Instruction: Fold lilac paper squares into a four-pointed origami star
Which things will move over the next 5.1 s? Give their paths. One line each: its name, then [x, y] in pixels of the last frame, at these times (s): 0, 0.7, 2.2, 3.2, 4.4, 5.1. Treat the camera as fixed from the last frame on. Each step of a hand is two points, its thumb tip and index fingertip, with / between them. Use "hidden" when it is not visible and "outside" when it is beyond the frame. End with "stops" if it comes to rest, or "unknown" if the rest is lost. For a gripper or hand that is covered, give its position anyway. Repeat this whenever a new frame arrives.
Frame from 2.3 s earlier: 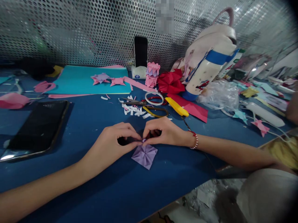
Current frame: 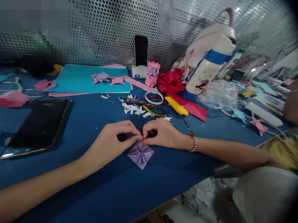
left hand: [140, 135]/[140, 142] [144, 140]/[135, 143] [141, 141]/[132, 141] [142, 142]/[132, 141] [140, 141]/[130, 144] [136, 174]/[142, 157]

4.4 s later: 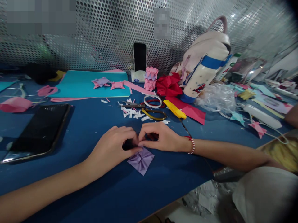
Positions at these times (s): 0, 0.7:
left hand: [139, 145]/[129, 148] [134, 178]/[141, 161]

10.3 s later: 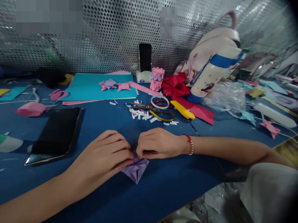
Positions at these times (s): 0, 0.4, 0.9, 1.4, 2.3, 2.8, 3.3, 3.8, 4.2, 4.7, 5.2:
lilac origami paper: [136, 168] [138, 168] [139, 168] [136, 168] [135, 169] [136, 163] [137, 162] [137, 163] [140, 159] [142, 156] [143, 158]
left hand: [133, 156]/[133, 160] [135, 154]/[134, 160] [133, 153]/[133, 160] [124, 148]/[128, 153] [127, 148]/[127, 158] [122, 150]/[127, 156] [126, 166]/[131, 164] [124, 162]/[130, 163] [123, 160]/[133, 160] [127, 161]/[135, 152] [131, 174]/[141, 153]
right hand: [134, 157]/[139, 159] [138, 155]/[141, 156] [135, 158]/[139, 157] [135, 154]/[138, 156] [139, 162]/[152, 161] [138, 167]/[146, 157] [143, 163]/[143, 157] [141, 163]/[139, 156] [139, 142]/[139, 145] [137, 144]/[141, 145] [143, 146]/[146, 144]

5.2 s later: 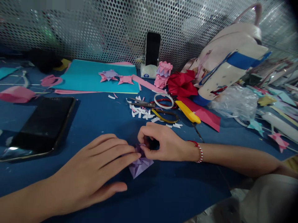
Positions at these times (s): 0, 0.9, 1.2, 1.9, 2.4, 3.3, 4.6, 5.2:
left hand: [125, 181]/[138, 157] [136, 190]/[145, 162] [138, 191]/[148, 161] [140, 190]/[148, 164] [137, 177]/[142, 164] [135, 179]/[144, 162] [135, 177]/[141, 163] [135, 177]/[141, 163]
right hand: [141, 148]/[145, 147] [146, 144]/[141, 148] [145, 141]/[140, 146] [141, 143]/[140, 147] [134, 146]/[142, 148] [139, 158]/[143, 153] [141, 152]/[140, 156] [139, 150]/[139, 153]

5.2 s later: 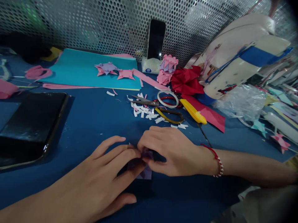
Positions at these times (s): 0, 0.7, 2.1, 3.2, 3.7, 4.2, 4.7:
left hand: [139, 185]/[145, 168] [141, 185]/[147, 166] [145, 198]/[145, 169] [142, 195]/[143, 171] [145, 193]/[145, 171] [142, 191]/[144, 171] [143, 184]/[149, 167]
right hand: [143, 154]/[143, 158] [144, 150]/[152, 158] [145, 164]/[144, 162] [144, 164]/[141, 160] [148, 149]/[146, 155] [139, 151]/[145, 152] [139, 157]/[142, 155]

